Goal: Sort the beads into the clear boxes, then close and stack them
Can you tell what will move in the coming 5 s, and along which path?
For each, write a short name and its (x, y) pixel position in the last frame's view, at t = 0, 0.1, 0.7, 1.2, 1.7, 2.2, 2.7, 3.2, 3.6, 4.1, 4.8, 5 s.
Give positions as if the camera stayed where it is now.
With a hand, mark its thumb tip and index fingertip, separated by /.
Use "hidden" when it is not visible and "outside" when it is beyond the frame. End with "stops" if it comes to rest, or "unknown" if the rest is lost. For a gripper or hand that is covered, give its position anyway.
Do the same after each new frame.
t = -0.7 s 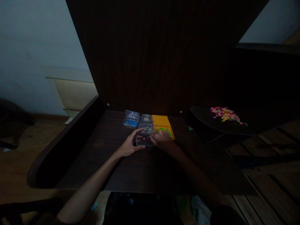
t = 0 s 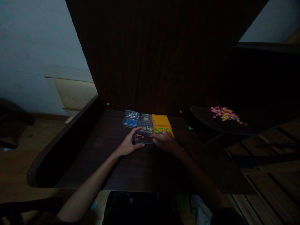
right hand: (153, 139)/(150, 137) (154, 139)/(151, 137) (151, 161)/(150, 160) (154, 148)/(154, 150) (149, 142)/(147, 141) (146, 143)/(144, 143) (153, 153)/(154, 151) (157, 152)/(157, 154) (154, 141)/(153, 142) (149, 137)/(146, 137) (151, 135)/(148, 135) (155, 134)/(150, 134)

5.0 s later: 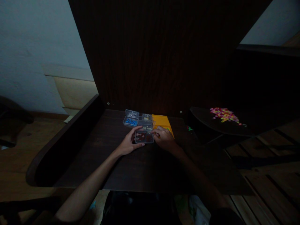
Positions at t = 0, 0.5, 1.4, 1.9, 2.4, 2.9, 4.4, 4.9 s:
right hand: (155, 135)/(150, 135) (153, 136)/(148, 135) (154, 137)/(150, 135) (148, 157)/(145, 155) (148, 143)/(147, 142) (144, 139)/(143, 138) (148, 152)/(145, 150) (145, 144)/(143, 145)

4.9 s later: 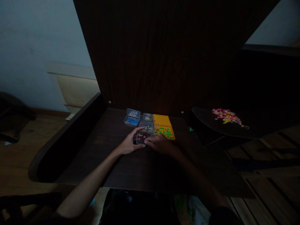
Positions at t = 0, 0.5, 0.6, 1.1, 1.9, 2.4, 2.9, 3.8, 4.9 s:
right hand: (146, 143)/(144, 144) (146, 141)/(144, 141) (147, 140)/(144, 140) (148, 148)/(146, 146) (142, 157)/(140, 156) (150, 139)/(150, 140) (149, 135)/(149, 136) (150, 136)/(150, 138) (147, 144)/(146, 142)

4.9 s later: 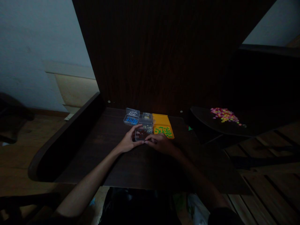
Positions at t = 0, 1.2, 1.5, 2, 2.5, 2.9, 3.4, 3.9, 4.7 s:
right hand: (146, 142)/(145, 141) (145, 152)/(143, 150) (139, 157)/(137, 156) (141, 143)/(141, 143) (144, 137)/(142, 137) (147, 136)/(143, 135) (135, 156)/(134, 153) (138, 155)/(138, 154) (141, 135)/(141, 135)

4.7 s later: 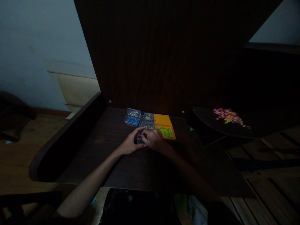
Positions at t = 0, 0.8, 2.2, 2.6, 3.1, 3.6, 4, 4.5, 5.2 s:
right hand: (142, 136)/(142, 136) (142, 137)/(140, 136) (142, 136)/(141, 134) (141, 137)/(141, 136) (141, 136)/(140, 135) (141, 137)/(140, 136) (140, 151)/(139, 150) (132, 156)/(132, 154) (154, 140)/(153, 138)

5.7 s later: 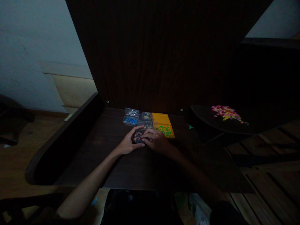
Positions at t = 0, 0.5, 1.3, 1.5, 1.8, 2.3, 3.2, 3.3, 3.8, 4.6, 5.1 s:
clear plastic box of brown beads: (143, 136) (142, 136) (142, 136) (142, 136) (142, 136) (142, 137) (144, 136) (145, 135) (147, 134) (149, 137) (150, 136)
left hand: (145, 146)/(144, 127) (145, 146)/(145, 127) (146, 146)/(144, 127) (145, 146)/(144, 127) (145, 146)/(144, 127) (145, 148)/(145, 129) (145, 146)/(142, 131) (145, 146)/(140, 131) (146, 145)/(137, 122) (148, 145)/(143, 127) (147, 142)/(144, 134)
right hand: (143, 140)/(139, 139) (139, 138)/(136, 137) (139, 139)/(138, 139) (140, 139)/(138, 139) (138, 139)/(138, 140) (140, 140)/(138, 140) (146, 135)/(146, 136) (155, 131)/(157, 134) (154, 149)/(157, 125) (155, 146)/(157, 128) (155, 145)/(157, 131)

